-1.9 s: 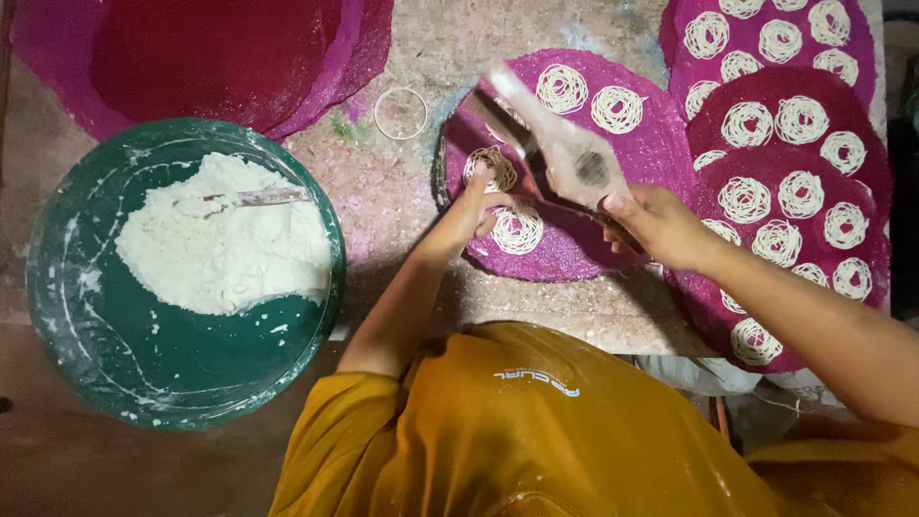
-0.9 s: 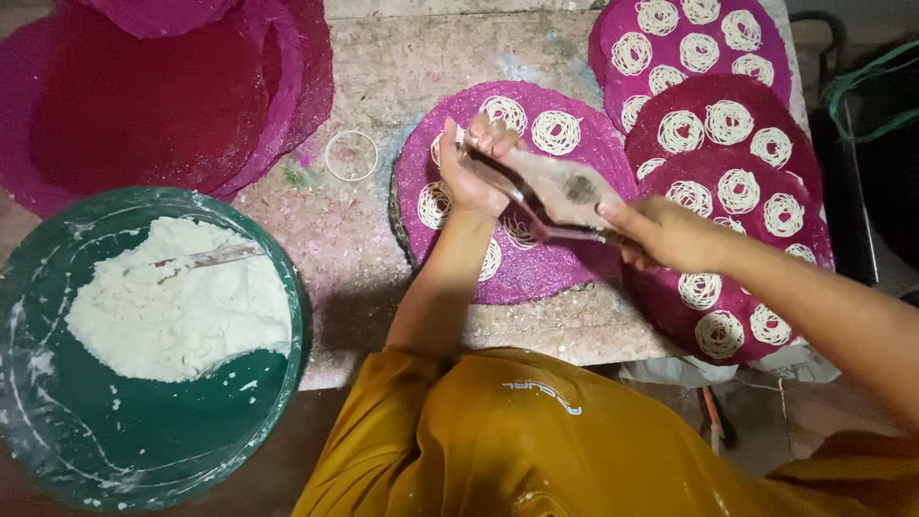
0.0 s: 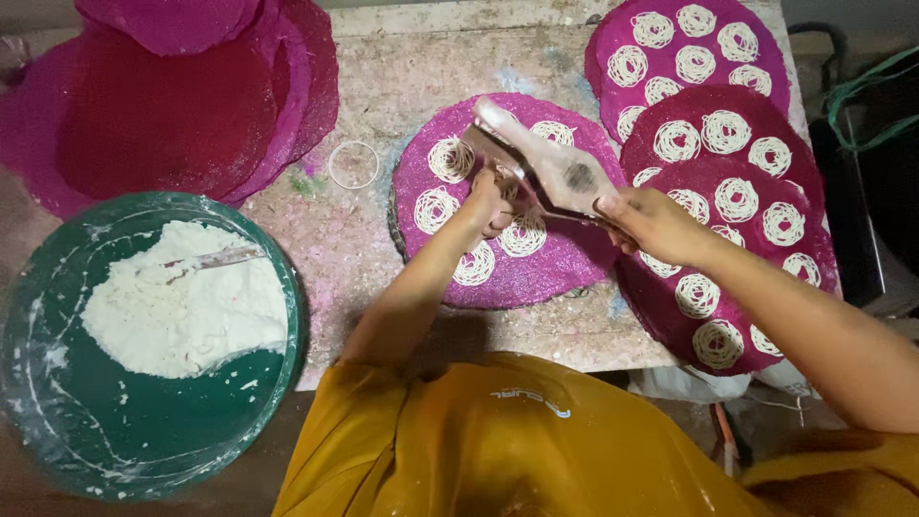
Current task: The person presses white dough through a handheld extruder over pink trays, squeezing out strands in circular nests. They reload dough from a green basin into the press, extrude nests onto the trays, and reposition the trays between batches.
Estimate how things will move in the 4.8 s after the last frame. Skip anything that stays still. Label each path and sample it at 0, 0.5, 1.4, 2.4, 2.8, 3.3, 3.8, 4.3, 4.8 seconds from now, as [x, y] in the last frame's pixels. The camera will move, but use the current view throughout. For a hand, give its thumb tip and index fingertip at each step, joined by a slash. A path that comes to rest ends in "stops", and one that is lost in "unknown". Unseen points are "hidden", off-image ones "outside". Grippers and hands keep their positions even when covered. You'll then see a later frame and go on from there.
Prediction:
wooden dough press: [563, 181] [582, 189] [589, 162] [628, 153] [595, 197] [589, 198] [611, 196] [658, 183] [728, 263]
left hand: [491, 157]/[527, 177] [463, 110]/[519, 100] [481, 85]/[505, 108] [509, 132]/[532, 135] [477, 117]/[506, 149] [478, 124]/[503, 150] [520, 141]/[573, 148] [548, 219]/[559, 184] [562, 183]/[565, 178]
right hand: [603, 201]/[613, 231] [642, 190]/[629, 244] [621, 170]/[642, 213] [668, 174]/[661, 216] [633, 208]/[642, 231] [628, 210]/[638, 235] [654, 206]/[663, 237] [694, 216]/[676, 245] [746, 316]/[702, 314]

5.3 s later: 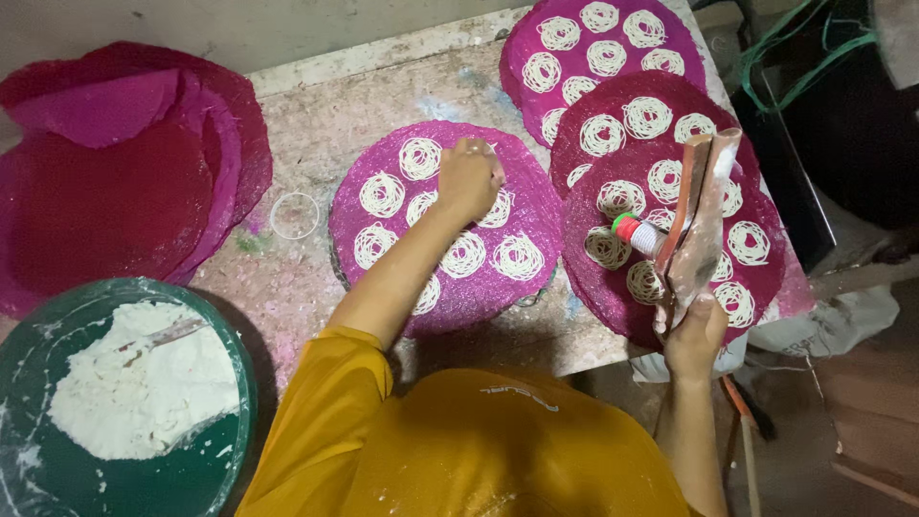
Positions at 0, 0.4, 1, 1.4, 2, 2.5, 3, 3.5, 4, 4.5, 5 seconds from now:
wooden dough press: [689, 241] [681, 233] [676, 235] [535, 226] outside outside outside [115, 501] [177, 435] outside outside
round red mesh sheet: [101, 208] [101, 208] [101, 208] [101, 208] [101, 208] [121, 202] [131, 195] [428, 174] [441, 213] stops
left hand: [499, 181]/[494, 179] [513, 195]/[510, 185] [473, 177]/[454, 166] [184, 380]/[131, 346] [264, 463]/[244, 442] [207, 460]/[187, 430] [188, 472]/[169, 425] [146, 442]/[178, 380] [220, 416]/[247, 353] [252, 502]/[249, 472] outside
right hand: [708, 297]/[673, 285] [699, 294]/[663, 287] [695, 295]/[657, 280] [553, 287]/[542, 287] [232, 247]/[233, 252] [197, 175]/[213, 169] [195, 147]/[207, 144] [522, 131]/[528, 119] [512, 206]/[551, 163] [279, 489]/[240, 440] [251, 434]/[252, 404]

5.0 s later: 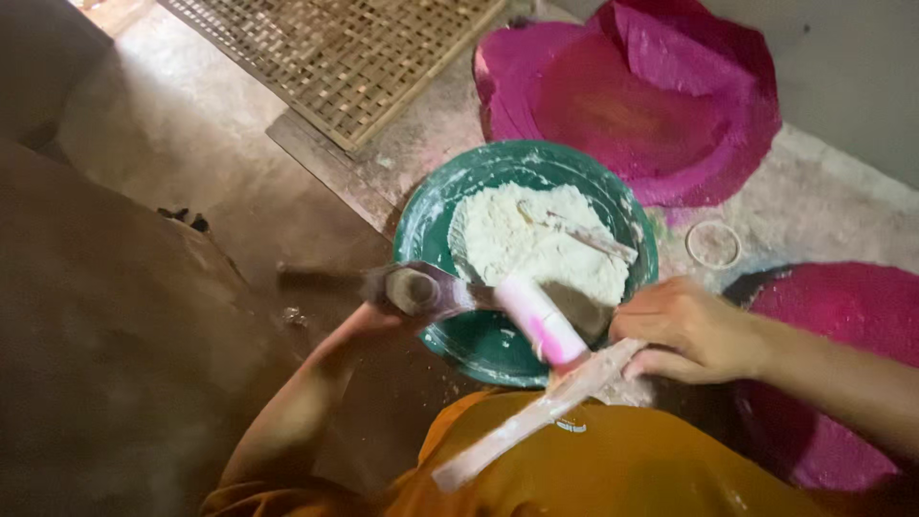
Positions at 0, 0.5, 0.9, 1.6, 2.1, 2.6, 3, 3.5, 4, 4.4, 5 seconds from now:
wooden dough press: [467, 323] [462, 265] [442, 270] [442, 271] [491, 299] [471, 275] [488, 269] [470, 248] [474, 244] [455, 220] [424, 176]
wooden spatula: [589, 237] [577, 243] [569, 247] [626, 312] [577, 287] [545, 269] [541, 273] [544, 248] [545, 244] [518, 264] [552, 251]
left hand: [445, 343]/[456, 322] [479, 298]/[476, 284] [466, 284]/[456, 262] [465, 278]/[454, 256] [524, 304]/[503, 256] [501, 290]/[488, 256] [519, 277]/[509, 246] [499, 253]/[481, 219] [505, 255]/[486, 221] [478, 227]/[462, 194] [450, 200]/[418, 175]
right hand: [620, 371]/[620, 347] [589, 234]/[596, 203] [608, 262]/[583, 247] [680, 314]/[633, 318] [626, 284]/[594, 274] [634, 277]/[613, 265] [603, 279]/[601, 273] [622, 256]/[615, 251] [617, 251]/[588, 244] [564, 286]/[543, 249] [581, 276]/[560, 246]

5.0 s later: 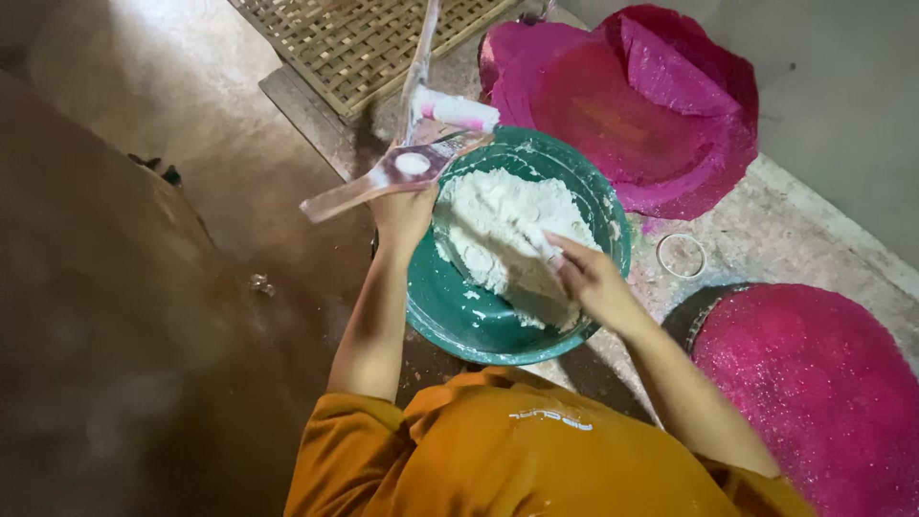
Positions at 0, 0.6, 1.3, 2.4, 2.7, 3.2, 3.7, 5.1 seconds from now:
wooden dough press: [416, 151] [673, 348] [875, 439] [771, 390] [801, 383] [799, 381] [810, 381] [789, 320]
wooden spatula: [531, 241] [534, 219] stops
left hand: [439, 177]/[411, 149] [643, 380]/[649, 348] [810, 399]/outside [708, 254]/[720, 274] [749, 248]/[770, 266] [703, 329]/[721, 315] [719, 229]/[783, 249] [702, 264]/[721, 306]
right hand: [556, 270]/[540, 238] [796, 395]/[823, 315] outside/[803, 507] [791, 442]/[774, 500] [822, 439]/[807, 477] [829, 435]/[796, 455] [843, 420]/[788, 452] [826, 360]/[810, 396]

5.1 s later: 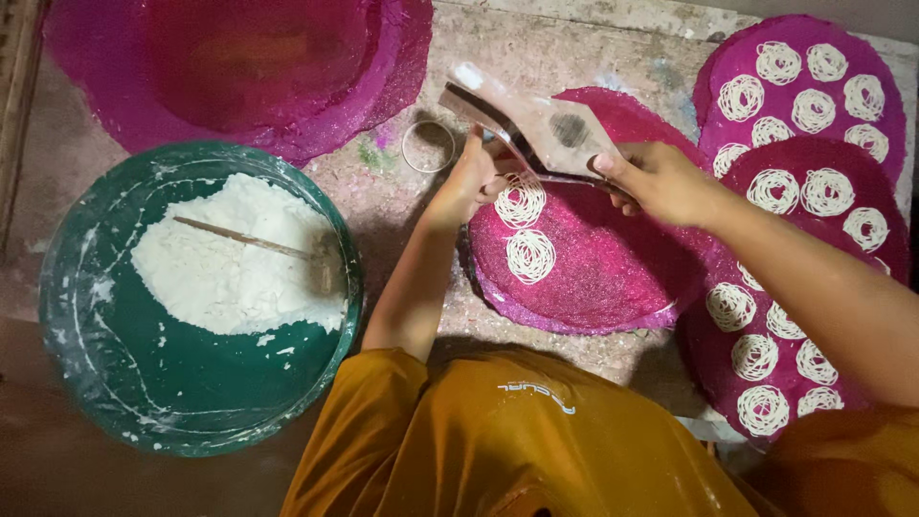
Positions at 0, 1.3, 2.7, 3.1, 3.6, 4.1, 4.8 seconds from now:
wooden dough press: [557, 138] [563, 103] [615, 120] [614, 98] [619, 104] [655, 85] [699, 57]
left hand: [474, 123]/[521, 146] [437, 19]/[478, 45] [512, 25]/[549, 18] outside/[541, 33] [508, 14]/[541, 41] [571, 47]/[600, 83] [557, 127]/[590, 95]
right hand: [597, 160]/[613, 192] [604, 122]/[616, 156] [666, 134]/[654, 190] [656, 113]/[662, 148] [662, 119]/[667, 149] [702, 105]/[701, 148] [729, 96]/[709, 135]

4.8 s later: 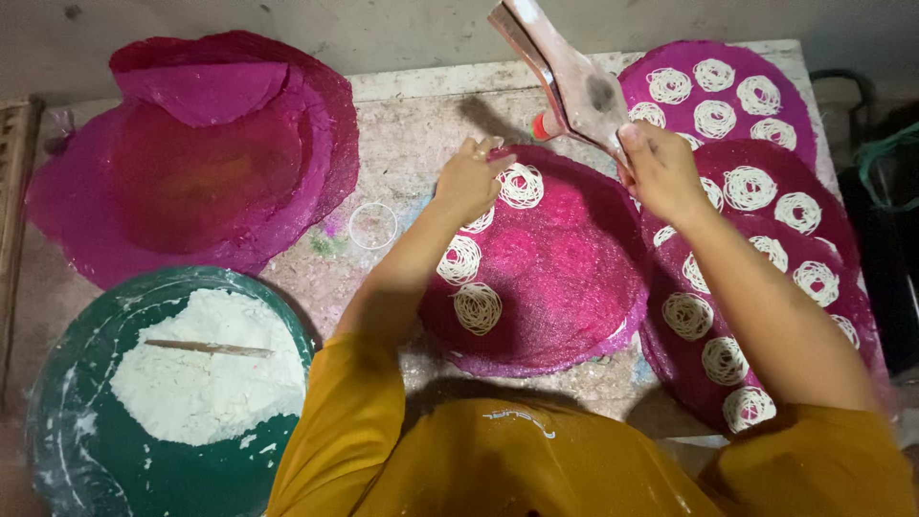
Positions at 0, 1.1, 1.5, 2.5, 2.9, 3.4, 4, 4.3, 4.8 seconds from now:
wooden dough press: [589, 101] outside [173, 438] [146, 464] [144, 457] [221, 402] [163, 404] [163, 392] [212, 388]
wooden spatula: [208, 348] [208, 348] [247, 354] [330, 366] [318, 392] [196, 413] [216, 411] [169, 412] [193, 394]
left hand: [493, 181]/[515, 147] outside [187, 475]/[204, 425] [171, 444]/[131, 442] [172, 434]/[121, 435] [260, 399]/[241, 374] [185, 383]/[130, 377] [192, 377]/[123, 364] [226, 365]/[180, 347]
right hand: [624, 127]/[620, 162] [347, 448]/[339, 406] [204, 309]/[149, 334] [360, 347]/[375, 333] [363, 337]/[340, 347] [253, 382]/[237, 376] [275, 394]/[237, 383] [221, 385]/[176, 377] [234, 390]/[241, 369]

